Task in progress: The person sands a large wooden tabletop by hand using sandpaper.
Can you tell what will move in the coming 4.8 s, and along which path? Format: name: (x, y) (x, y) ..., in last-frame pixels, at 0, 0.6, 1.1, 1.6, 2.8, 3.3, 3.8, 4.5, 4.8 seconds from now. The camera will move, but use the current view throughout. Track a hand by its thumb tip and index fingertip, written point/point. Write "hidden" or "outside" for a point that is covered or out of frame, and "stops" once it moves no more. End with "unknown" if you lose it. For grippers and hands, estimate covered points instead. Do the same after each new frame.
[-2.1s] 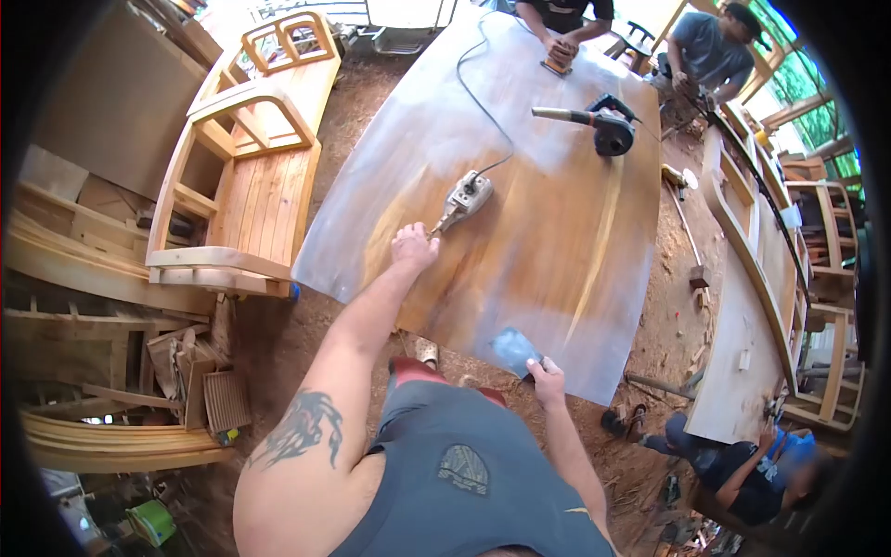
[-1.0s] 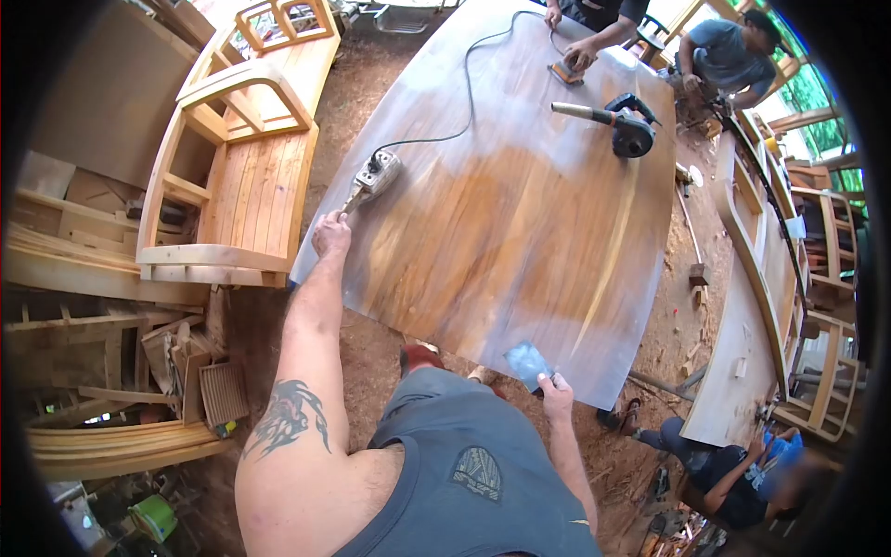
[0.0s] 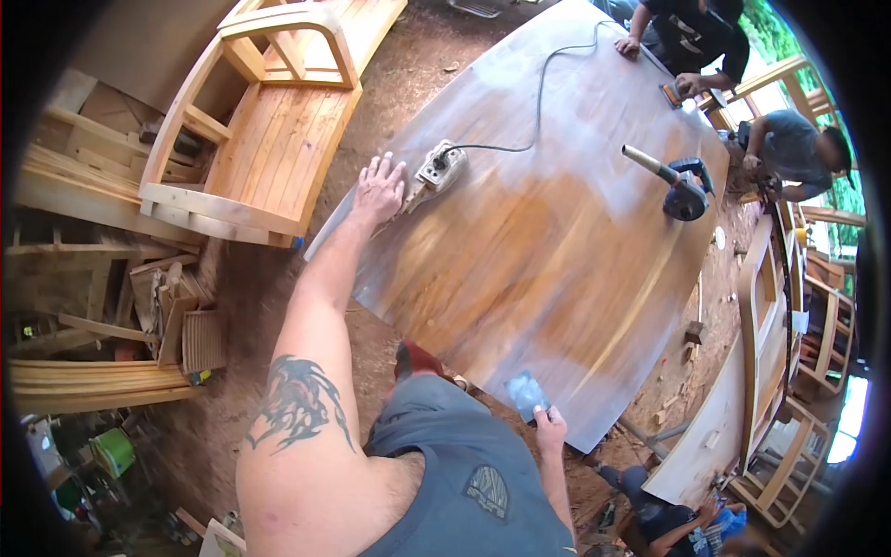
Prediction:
blue-grey sandpaper: (528, 395) (528, 397) (531, 394) (526, 401) (519, 385) (525, 379) (533, 358) stops
left hand: (401, 183)/(401, 164) (408, 162)/(399, 138) (383, 202)/(365, 172) (361, 221)/(326, 212) (408, 373)/(399, 369) (430, 375)/(439, 400) (449, 318)/(434, 257) (445, 328)/(431, 263) (442, 328)/(432, 261)
right hand: (538, 407)/(537, 413) (538, 407)/(539, 418) (542, 407)/(541, 411) (537, 412)/(538, 419) (534, 399)/(535, 405) (539, 396)/(539, 401) (574, 411)/(595, 415) (558, 426)/(594, 430) (558, 425)/(594, 429)

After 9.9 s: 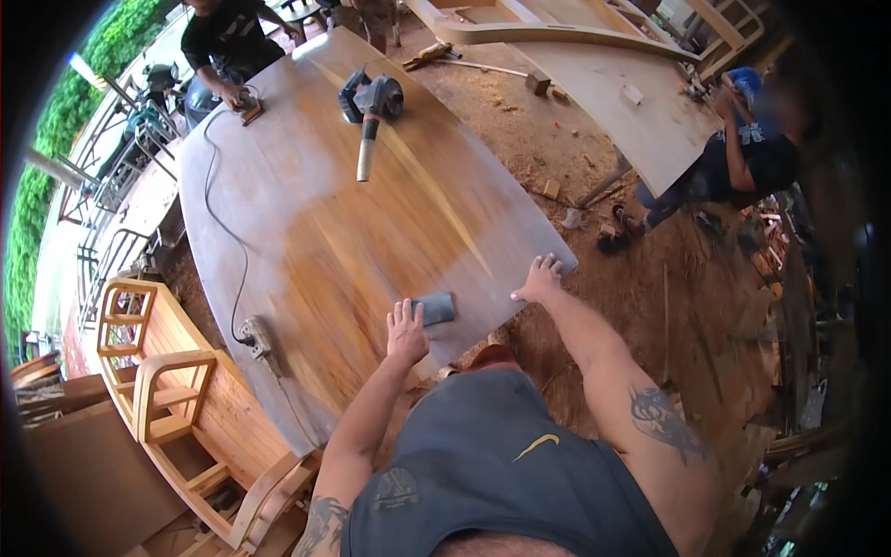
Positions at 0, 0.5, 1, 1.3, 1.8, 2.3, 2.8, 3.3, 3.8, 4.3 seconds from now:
blue-grey sandpaper: (433, 309) (432, 302) (470, 270) (521, 236) (522, 202) (519, 192) (496, 167) (427, 98) (484, 158) (457, 132)
left hand: (429, 336)/(418, 303) (437, 323)/(414, 304) (492, 285)/(462, 280) (491, 262)/(463, 260) (378, 242)/(358, 246) (367, 224)/(343, 229) stops
right hand: (516, 297)/(544, 255) (515, 297)/(542, 256) (472, 270)/(473, 268) (525, 226)/(529, 219) (517, 197)/(526, 181) (521, 198)/(519, 177) (487, 191)/(486, 164) (414, 112)/(418, 93) (478, 182)/(475, 158) (451, 152)/(448, 131)

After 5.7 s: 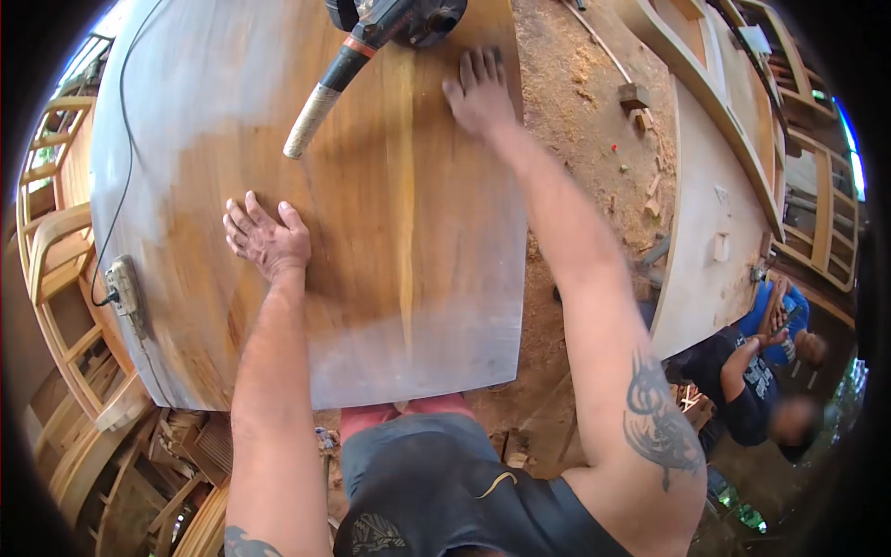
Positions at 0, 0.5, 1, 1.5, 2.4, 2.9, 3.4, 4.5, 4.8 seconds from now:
blue-grey sandpaper: (483, 63) (471, 153) (457, 306) (398, 259) (407, 247) (426, 266) (457, 254) (429, 268) (466, 282)
right hand: (447, 82)/(468, 51) (443, 196)/(457, 151) (433, 337)/(441, 294) (377, 315)/(379, 261) (384, 305)/(389, 254) (411, 311)/(417, 259) (432, 301)/(443, 254) (385, 305)/(412, 262) (422, 306)/(453, 270)

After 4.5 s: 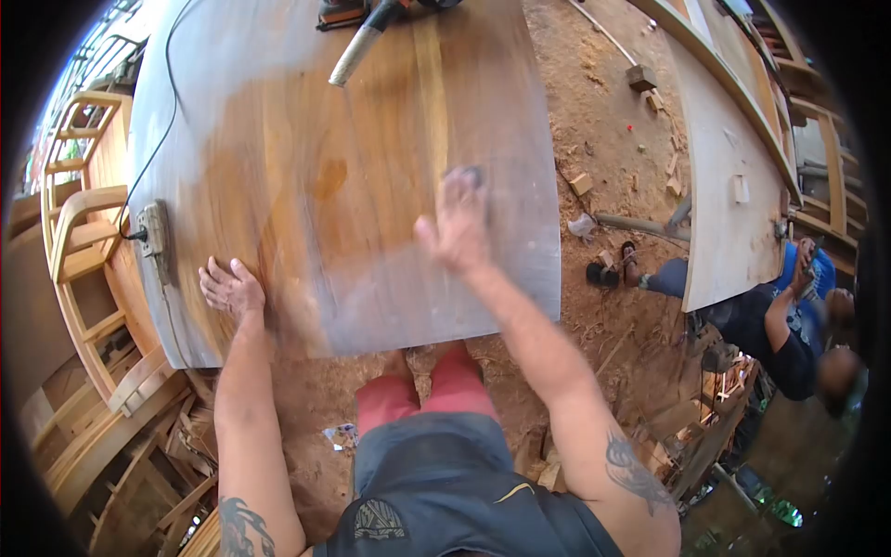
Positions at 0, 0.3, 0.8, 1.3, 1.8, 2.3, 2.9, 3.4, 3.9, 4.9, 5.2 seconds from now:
blue-grey sandpaper: (465, 182) (502, 199) (443, 171) (384, 178) (344, 219) (348, 237) (413, 203) (433, 155) (432, 101) (375, 62) (424, 99)
right hand: (422, 223)/(448, 178) (459, 228)/(488, 189) (399, 217)/(426, 174) (348, 222)/(368, 174) (327, 272)/(333, 222) (331, 295)/(332, 245) (389, 250)/(398, 203) (402, 195)/(418, 151) (392, 129)/(414, 89) (343, 93)/(359, 61) (401, 134)/(411, 92)

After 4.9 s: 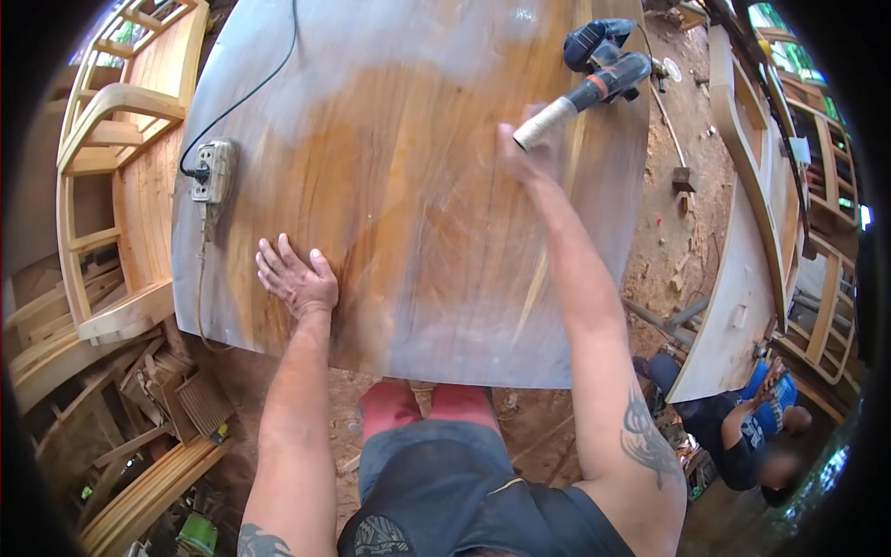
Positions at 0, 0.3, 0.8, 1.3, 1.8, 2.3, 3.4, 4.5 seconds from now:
blue-grey sandpaper: (540, 123) (561, 177) (582, 195) (581, 205) (552, 228) (506, 254) (495, 334) (472, 231)
right hand: (499, 135)/(521, 110) (528, 196)/(552, 164) (539, 207)/(564, 180) (538, 208)/(575, 187) (499, 239)/(537, 216) (465, 284)/(500, 253) (459, 364)/(483, 331) (419, 257)/(451, 221)

